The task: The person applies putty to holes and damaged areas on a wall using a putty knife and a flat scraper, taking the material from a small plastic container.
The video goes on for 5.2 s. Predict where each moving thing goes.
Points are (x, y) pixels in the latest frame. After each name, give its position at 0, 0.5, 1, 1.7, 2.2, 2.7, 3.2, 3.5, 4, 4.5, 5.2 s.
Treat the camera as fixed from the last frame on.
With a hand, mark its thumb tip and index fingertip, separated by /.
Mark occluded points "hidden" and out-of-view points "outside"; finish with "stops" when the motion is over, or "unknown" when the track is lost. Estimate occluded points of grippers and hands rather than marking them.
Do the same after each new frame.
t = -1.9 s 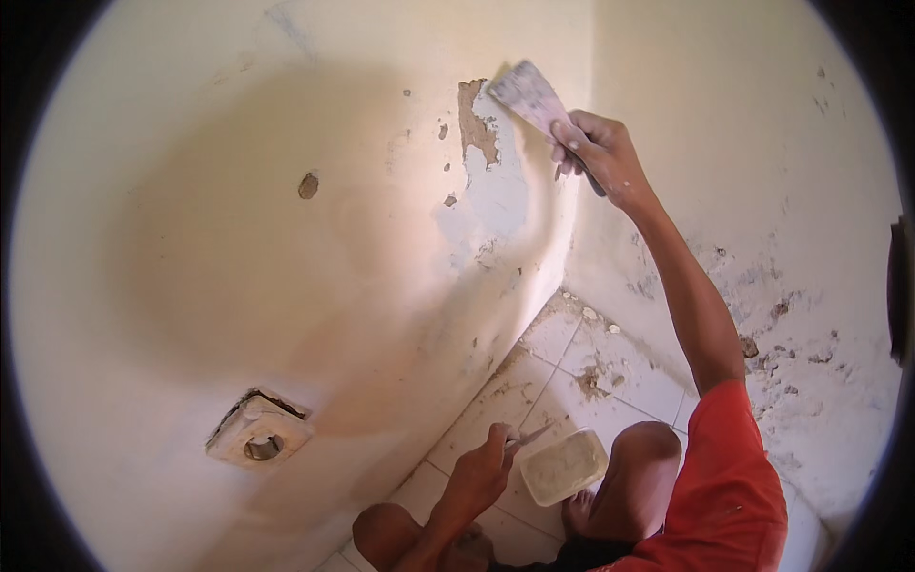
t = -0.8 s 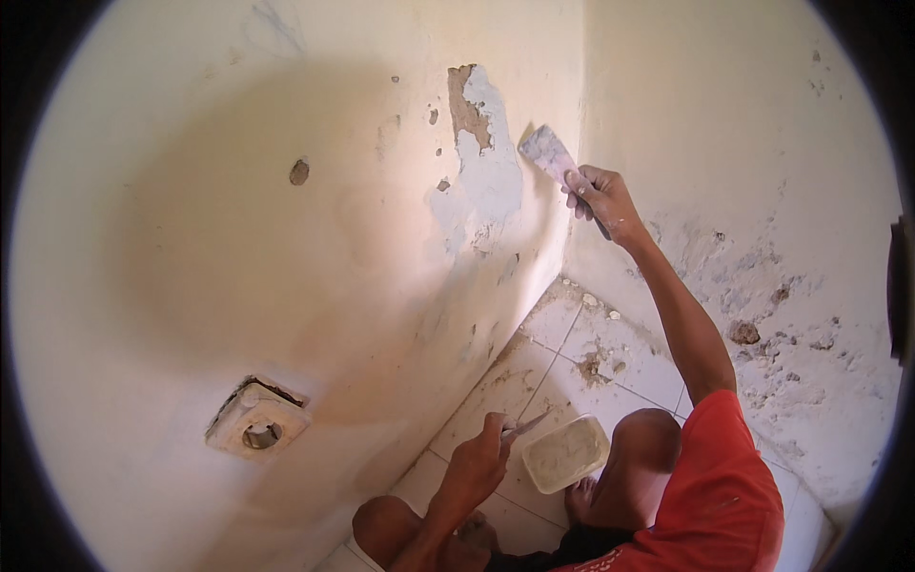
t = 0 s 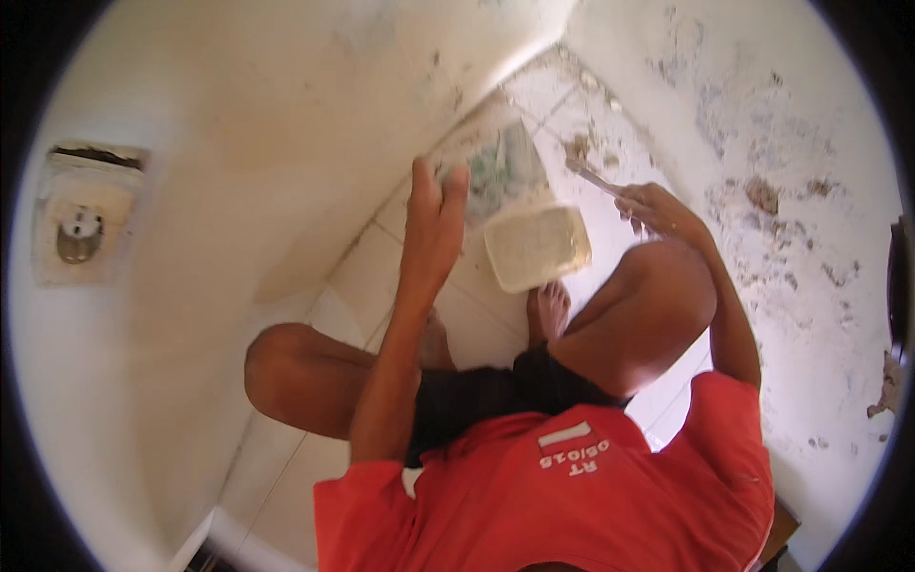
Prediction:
putty knife with dark handle: (608, 187) (578, 238) (565, 224) (569, 228) (572, 232) (568, 234) (576, 243) (585, 238) (575, 275) (542, 286) (551, 266)
flat green-stained scraper: (493, 172) (498, 202) (503, 201) (498, 201) (505, 200) (503, 204) (510, 206) (514, 203) (524, 206) (519, 208) (506, 206)
left hand: (464, 169)/(450, 170) (471, 202)/(477, 201) (480, 208)/(484, 210) (473, 209)/(479, 209) (478, 207)/(486, 207) (476, 211)/(483, 211) (484, 210)/(489, 212) (490, 207)/(493, 211) (494, 208)/(502, 214) (491, 211)/(496, 211) (481, 209)/(487, 209)
right hand: (621, 207)/(616, 212) (593, 238)/(594, 238) (583, 235)/(586, 237) (547, 258)/(549, 261) (582, 247)/(578, 241) (579, 258)/(574, 250) (592, 258)/(591, 249) (606, 259)/(597, 246) (590, 293)/(584, 277) (557, 294)/(550, 282) (556, 271)/(553, 261)

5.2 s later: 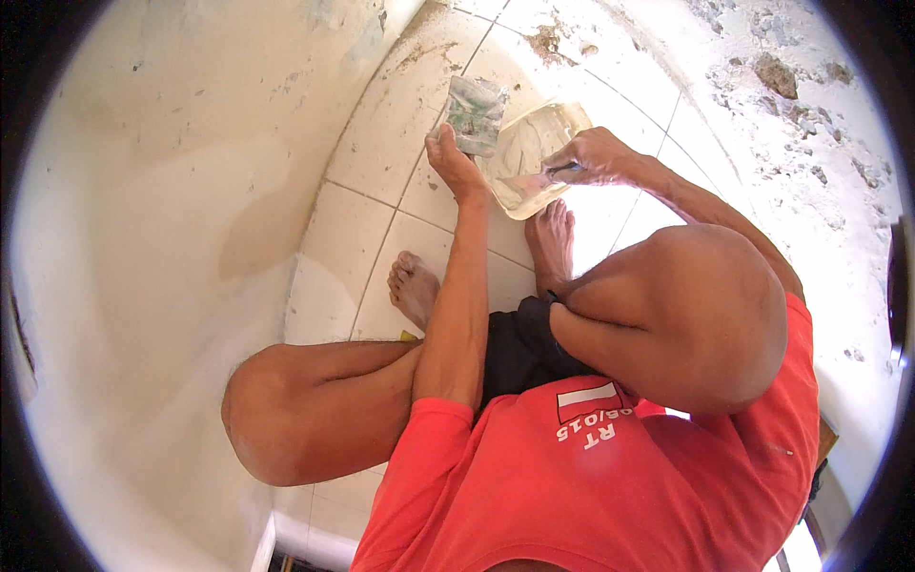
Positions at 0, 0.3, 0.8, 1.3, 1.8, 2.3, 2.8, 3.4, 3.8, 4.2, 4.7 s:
putty knife with dark handle: (546, 176) (559, 165) (615, 125) (643, 17) (660, 26) (615, 36) outside outside outside outside hidden
flat green-stained scraper: (475, 116) (469, 113) (466, 95) (539, 15) outside outside outside outside outside outside outside
left hand: (444, 126)/(452, 125) (436, 121)/(445, 119) (436, 102)/(431, 100) outside outside outside outside outside outside outside outside
right hand: (554, 180)/(548, 169) (574, 169)/(566, 159) (645, 142)/(627, 132) (673, 53)/(669, 21) (692, 61)/(693, 36) (633, 65)/(631, 29) (688, 26)/outside (709, 14)/outside outside unknown

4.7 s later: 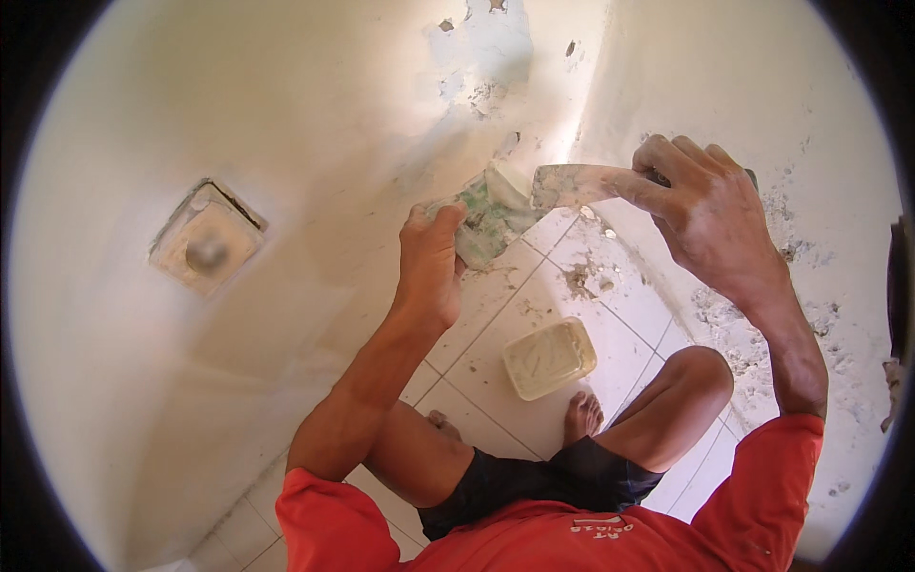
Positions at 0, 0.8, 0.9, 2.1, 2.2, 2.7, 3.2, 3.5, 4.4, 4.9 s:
putty knife with dark handle: (608, 183) (584, 184) (582, 184) (619, 223) (621, 226) (639, 275) (625, 291) (583, 293) (547, 332) (563, 340)
flat green-stained scraper: (489, 214) (490, 214) (488, 215) (519, 230) (520, 228) (447, 195) (472, 222) (480, 229) (464, 252) (469, 268)
small plastic putty container: (549, 357) (549, 357) (549, 357) (549, 357) (549, 357) (549, 357) (549, 357) (549, 357) (559, 386) (563, 418)
left hand: (461, 203)/(458, 200) (457, 200)/(459, 195) (460, 200)/(462, 196) (503, 217)/(494, 207) (504, 216)/(496, 203) (403, 196)/(409, 193) (429, 206)/(440, 202) (443, 209)/(452, 204) (419, 220)/(431, 208) (439, 235)/(440, 234)
right hand: (655, 193)/(616, 180) (627, 206)/(610, 185) (626, 209)/(613, 189) (670, 250)/(659, 231) (675, 252)/(664, 233) (663, 281)/(645, 271) (641, 296)/(626, 293) (601, 293)/(603, 298) (555, 341)/(556, 346) (571, 343)/(570, 347)

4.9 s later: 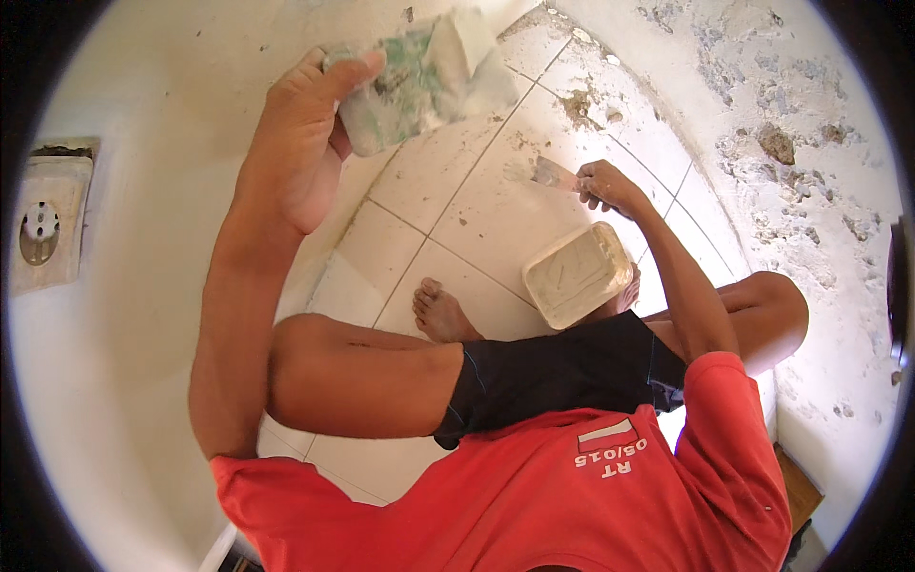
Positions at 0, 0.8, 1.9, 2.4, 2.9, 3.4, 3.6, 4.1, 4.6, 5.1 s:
putty knife with dark handle: (569, 180) (567, 180) (578, 182) (565, 173) (544, 171) (538, 149) (552, 116) (586, 46) hidden outside
flat green-stained scraper: (425, 86) (459, 170) (445, 197) (466, 180) (483, 176) (470, 166) (472, 139) (460, 86) (384, 84) (340, 147)
left hand: (361, 45)/(369, 49) (445, 159)/(441, 154) (427, 186)/(425, 180) (458, 168)/(452, 164) (472, 167)/(460, 159) (455, 156)/(451, 146) (450, 130)/(443, 117) (411, 80)/(414, 71) (325, 67)/(341, 58) (278, 152)/(305, 125)
right hand: (580, 184)/(578, 189) (579, 183)/(583, 189) (589, 184)/(592, 194) (575, 173)/(581, 179) (557, 174)/(565, 178) (548, 146)/(554, 156) (562, 110)/(569, 120) (606, 48)/(603, 58) unknown

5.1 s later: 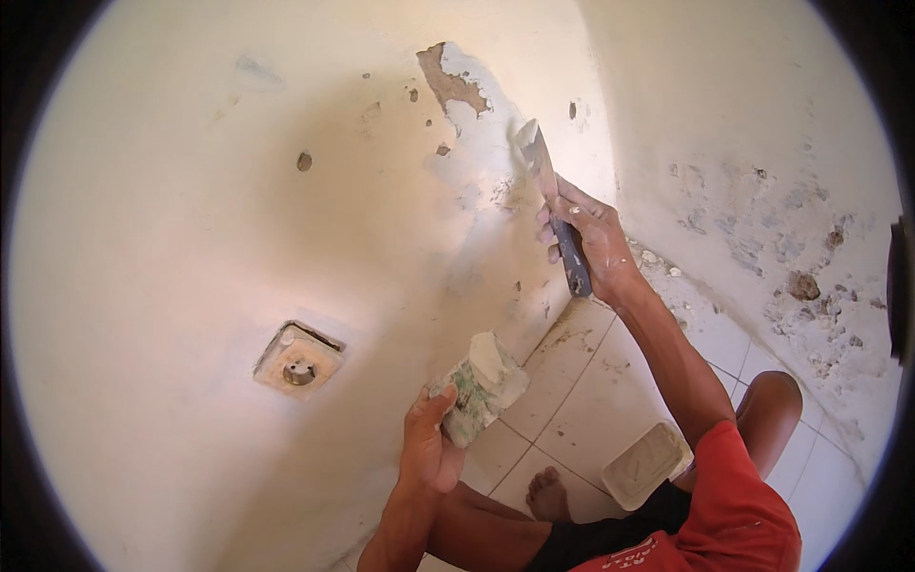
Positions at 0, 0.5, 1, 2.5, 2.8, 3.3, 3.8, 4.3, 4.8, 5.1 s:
putty knife with dark handle: (555, 204) (525, 197) (481, 170) (512, 217) (528, 187) (529, 221) (530, 231) (501, 235) (473, 226) (509, 250)
flat green-stained scraper: (479, 389) (454, 395) (447, 397) (454, 391) (462, 393) (462, 394) (457, 393) (463, 378) (449, 386) (454, 384)
left hand: (451, 388)/(461, 373) (425, 394)/(435, 378) (417, 398)/(428, 379) (422, 393)/(435, 376) (430, 396)/(442, 376) (430, 393)/(440, 375) (424, 394)/(437, 377) (435, 379)/(439, 361) (415, 390)/(425, 373) (420, 390)/(426, 369)
right hand: (556, 199)/(543, 186) (526, 199)/(518, 164) (477, 186)/(490, 145) (513, 234)/(512, 194) (524, 196)/(530, 160) (523, 236)/(534, 194) (520, 247)/(525, 205) (493, 252)/(497, 230) (461, 240)/(463, 220) (503, 265)/(510, 225)

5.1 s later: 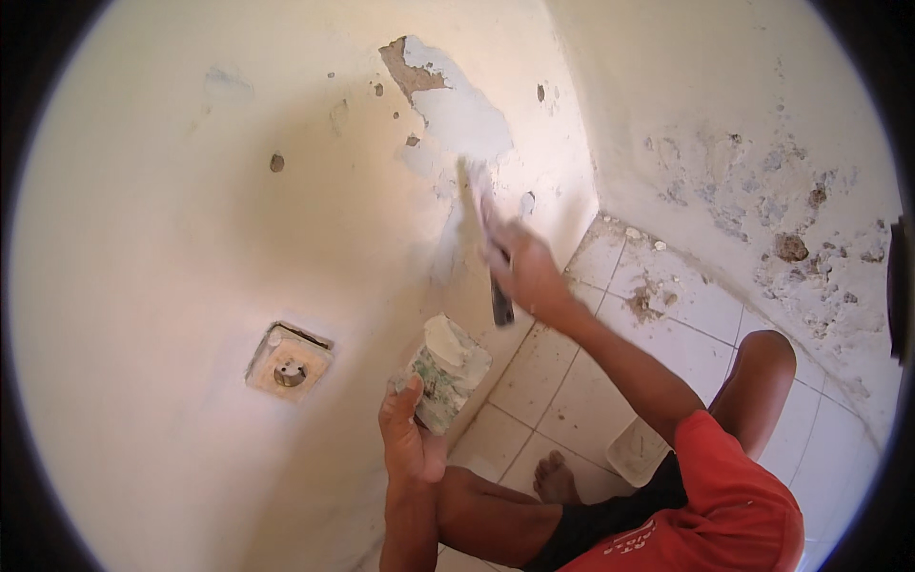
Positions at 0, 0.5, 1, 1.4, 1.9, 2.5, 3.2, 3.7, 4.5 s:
putty knife with dark handle: (489, 236) (467, 244) (454, 215) (534, 202) (509, 89) (595, 231) (586, 296) (599, 254) (493, 84)
flat green-stained scraper: (446, 373) (446, 371) (444, 373) (449, 374) (455, 364) (481, 326) (499, 312) (502, 295) (500, 318)
left hand: (413, 382)/(417, 361) (414, 381)/(421, 361) (411, 381)/(417, 362) (413, 381)/(419, 362) (422, 369)/(429, 348) (445, 332)/(441, 320) (496, 329)/(472, 320) (494, 344)/(480, 329) (503, 333)/(484, 315)
right hand: (485, 251)/(488, 211) (460, 260)/(462, 245) (443, 230)/(446, 204) (549, 209)/(541, 206) (518, 79)/(533, 85) (610, 217)/(620, 233) (591, 289)/(599, 311) (602, 251)/(611, 273) (526, 87)/(534, 87)

